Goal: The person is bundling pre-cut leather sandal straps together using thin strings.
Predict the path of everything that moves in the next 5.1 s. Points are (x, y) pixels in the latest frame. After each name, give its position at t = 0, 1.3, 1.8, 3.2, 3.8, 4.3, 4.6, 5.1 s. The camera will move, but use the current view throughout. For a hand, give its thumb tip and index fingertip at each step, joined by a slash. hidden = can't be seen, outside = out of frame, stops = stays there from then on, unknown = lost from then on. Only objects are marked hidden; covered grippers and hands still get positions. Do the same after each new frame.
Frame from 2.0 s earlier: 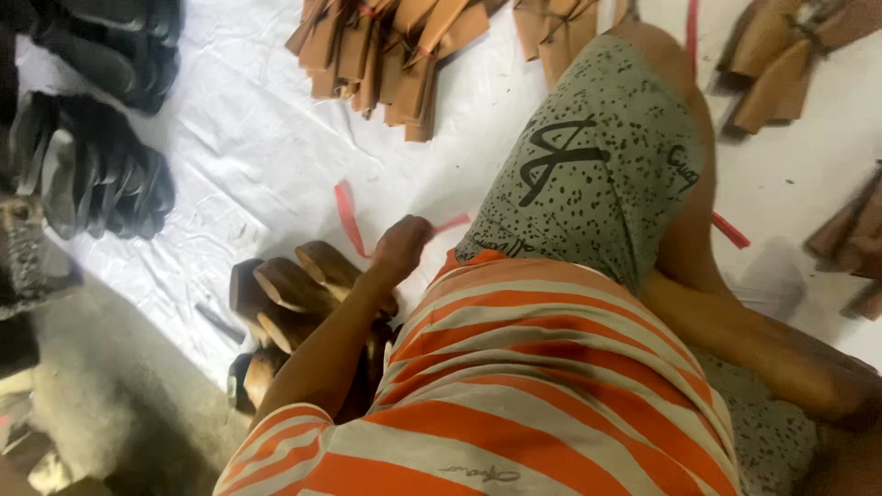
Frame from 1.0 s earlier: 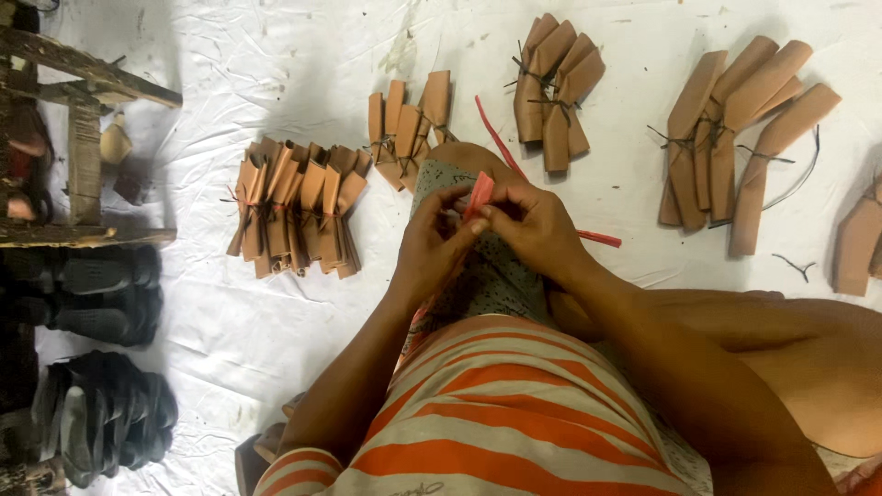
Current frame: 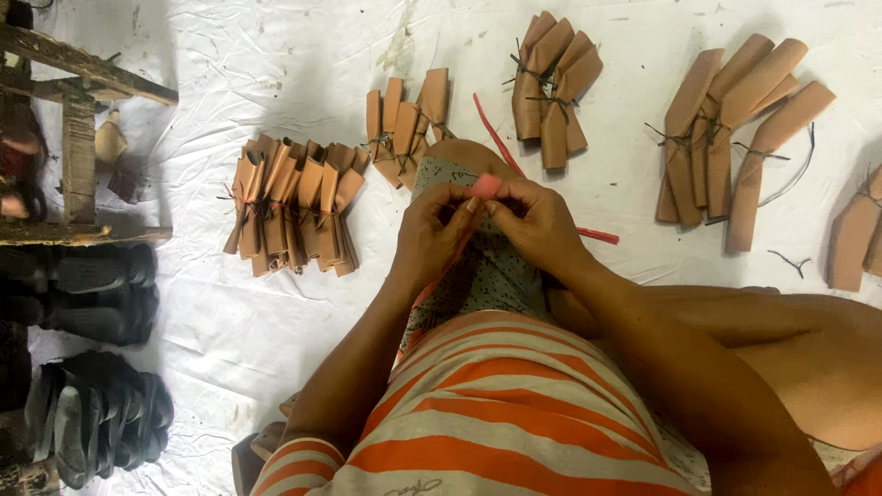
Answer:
wide red plastic string: (480, 196) (405, 263) (253, 386) (399, 331) stops
bundle of tan leather straps: hidden hidden hidden (855, 228) (783, 167) (755, 170) (780, 162) (853, 78)
left hand: (474, 195)/(475, 199) (346, 209)/(344, 217) (176, 374)/(173, 383) (341, 283)/(319, 267) (337, 278)/(321, 265) (317, 257)/(301, 250) (398, 154)/(385, 141) (564, 123)/(549, 113)
right hand: (485, 200)/(487, 208) (500, 202)/(495, 201) (547, 191)/(538, 193) (835, 244)/(880, 223) (784, 178)/(788, 176) (744, 186)/(750, 197) (768, 178)/(776, 184) (836, 117)/(838, 102)

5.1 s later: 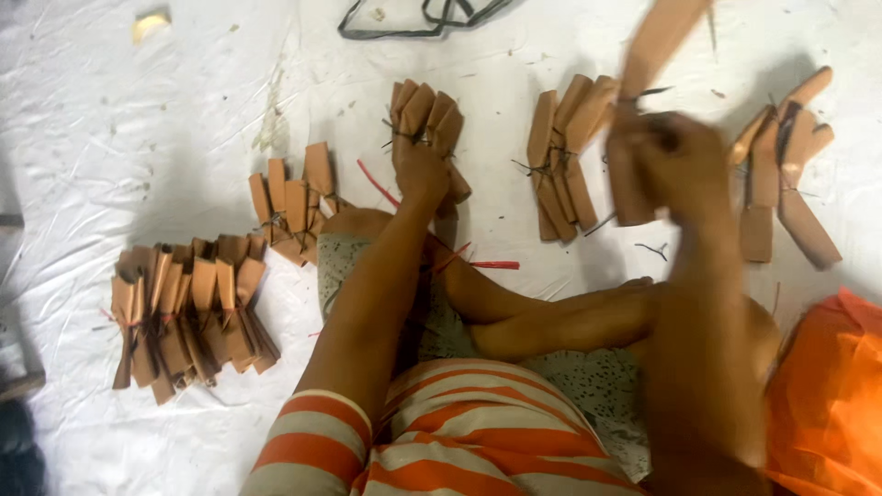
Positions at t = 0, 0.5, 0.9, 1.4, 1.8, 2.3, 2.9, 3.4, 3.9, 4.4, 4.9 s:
thin red string: (452, 256) (452, 256) (452, 256) (452, 256) (452, 256) (452, 256) (452, 256) (460, 249) (467, 241) (443, 261) (417, 283)
bundle of tan leather straps: (639, 110) (479, 135) (464, 146) (486, 155) (490, 143) (486, 156) (454, 165) (390, 207) (324, 291) (308, 331) (325, 322)
left hand: (444, 168)/(428, 161) (481, 153)/(465, 137) (449, 160)/(428, 127) (463, 176)/(452, 133) (268, 224)/(257, 226) (245, 208)/(232, 208) (441, 194)/(428, 160) (389, 236)/(357, 192) (322, 323)/(274, 287) (296, 333)/(299, 306) (325, 337)/(326, 303)
right hand: (637, 142)/(637, 128) (487, 172)/(487, 166) (474, 186)/(465, 185) (486, 183)/(483, 186) (490, 179)/(489, 191) (482, 190)/(485, 185) (469, 205)/(462, 199) (408, 287)/(399, 258) (377, 302)/(364, 288) (374, 304)/(379, 303) (364, 319)/(365, 315)

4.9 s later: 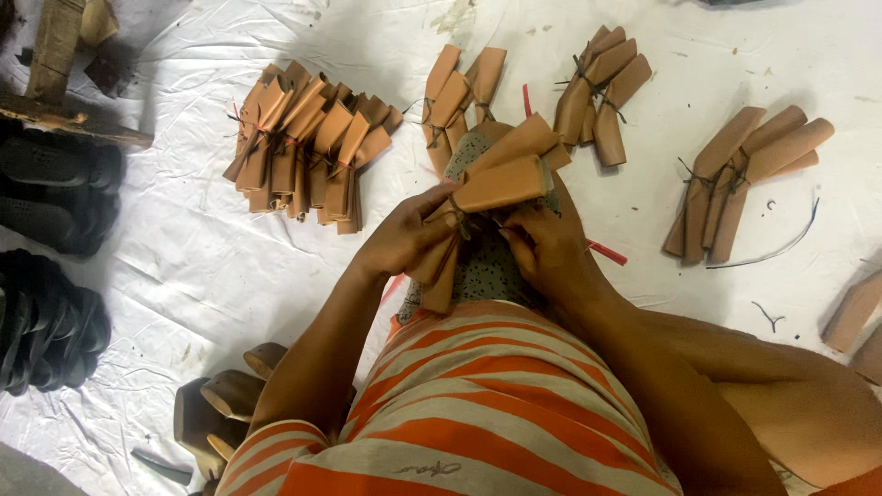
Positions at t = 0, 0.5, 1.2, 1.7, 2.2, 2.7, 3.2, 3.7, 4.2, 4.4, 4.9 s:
thin red string: (536, 227) (490, 235) (502, 198) (513, 209) (524, 220) (504, 219) (515, 215) (509, 216) (503, 216) hidden hidden
bundle of tan leather straps: (466, 209) (484, 199) (505, 185) (506, 206) (503, 214) (493, 200) (503, 198) (519, 198) (493, 198) stops
left hand: (463, 221)/(473, 194) (482, 217)/(493, 173) (489, 201)/(498, 169) (512, 230)/(523, 210) (507, 220)/(511, 210) (480, 208)/(469, 207) (506, 205)/(496, 211) (506, 219)/(503, 219) (486, 210)/(479, 213) (482, 219)/(476, 219) (488, 220)/(488, 220)
right hand: (505, 224)/(506, 222) (501, 262)/(502, 259) (498, 231)/(495, 235) (530, 196)/(539, 200) (522, 205)/(534, 220) (505, 210)/(514, 219) (516, 214)/(516, 217) (514, 204)/(511, 207) (503, 216)/(506, 215) (500, 224)/(505, 235) (507, 217)/(504, 221)

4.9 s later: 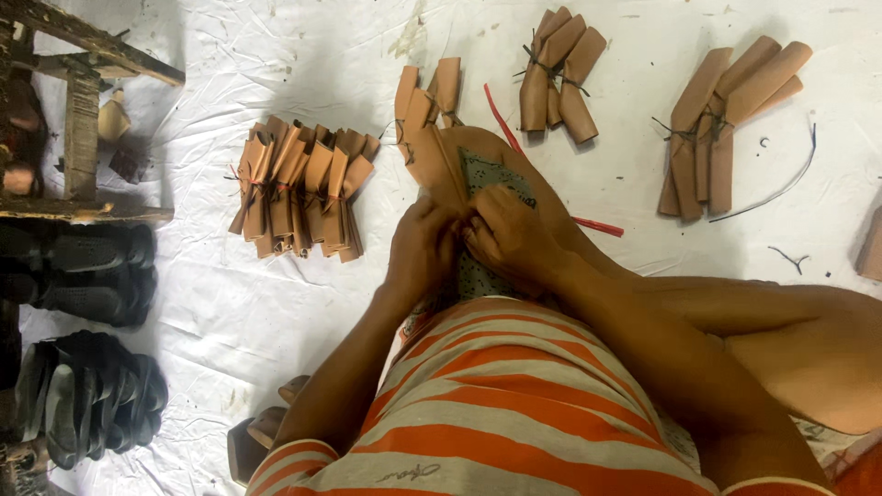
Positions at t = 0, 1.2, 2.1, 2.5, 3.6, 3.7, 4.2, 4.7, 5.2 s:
thin red string: hidden (465, 219) (458, 200) (448, 208) (462, 204) (462, 202) stops
left hand: (460, 223)/(461, 222) (462, 216)/(466, 224) (434, 172)/(430, 179) (435, 185)/(426, 188) (462, 224)/(469, 220) (464, 219)/(467, 219) (453, 204)/(455, 209) (453, 205)/(450, 209) (459, 200)/(460, 200)
right hand: (472, 215)/(472, 220) (467, 226)/(479, 223) (479, 208)/(496, 218) (467, 232)/(467, 233) (467, 209)/(468, 227) (468, 202)/(470, 220) (464, 206)/(462, 197) (459, 207)/(466, 207) (467, 204)/(480, 209)

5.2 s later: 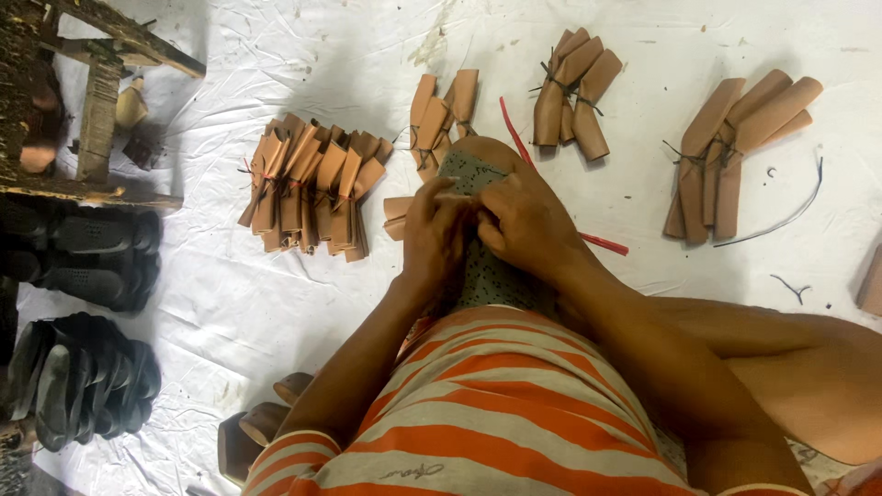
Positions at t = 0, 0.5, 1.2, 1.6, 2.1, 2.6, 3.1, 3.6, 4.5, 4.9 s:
wide red plastic string: (398, 307) (398, 307) (398, 307) (398, 307) (398, 307) (398, 307) (415, 274) (415, 256) (489, 202) (488, 195)
thin red string: (470, 201) (471, 201) (474, 204) (469, 208) (368, 182) hidden hidden hidden hidden hidden
bundle of tan leather straps: (462, 212) (466, 205) (464, 202) (460, 210) (381, 182) (318, 193) (326, 198) stops
left hand: (470, 206)/(471, 206) (468, 208)/(470, 216) (454, 214)/(449, 218) (468, 237)/(455, 238) (389, 193)/(370, 180) (338, 212)/(320, 198) (427, 282)/(417, 259) (436, 230)/(431, 218) (487, 222)/(484, 199) (475, 206)/(476, 204)
right hand: (479, 209)/(490, 216) (479, 216)/(483, 206) (492, 199)/(501, 206) (478, 242)/(490, 186) (448, 281)/(433, 233) (464, 268)/(454, 235) (469, 262)/(457, 235) (467, 239)/(466, 218) (482, 206)/(483, 209) (489, 204)/(485, 205)

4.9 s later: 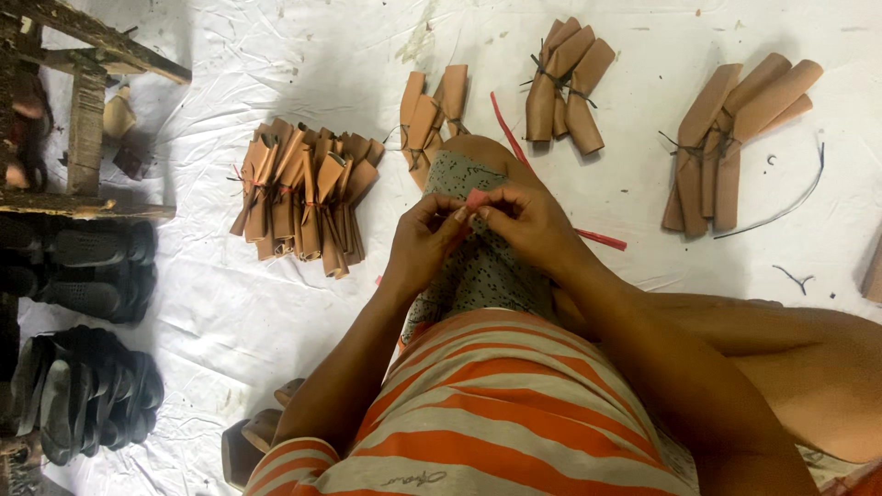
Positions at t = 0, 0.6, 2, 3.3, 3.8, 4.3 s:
wide red plastic string: (474, 204) (476, 202) (309, 288) (357, 287) stops
bundle of tan leather straps: hidden hidden hidden outside (881, 175) (740, 153)
left hand: (465, 211)/(467, 209) (473, 210)/(469, 201) (273, 309)/(274, 299) unknown
right hand: (478, 209)/(475, 210) (480, 207)/(478, 209) (567, 198)/(569, 202) outside (867, 202)/outside (730, 166)/(748, 164)

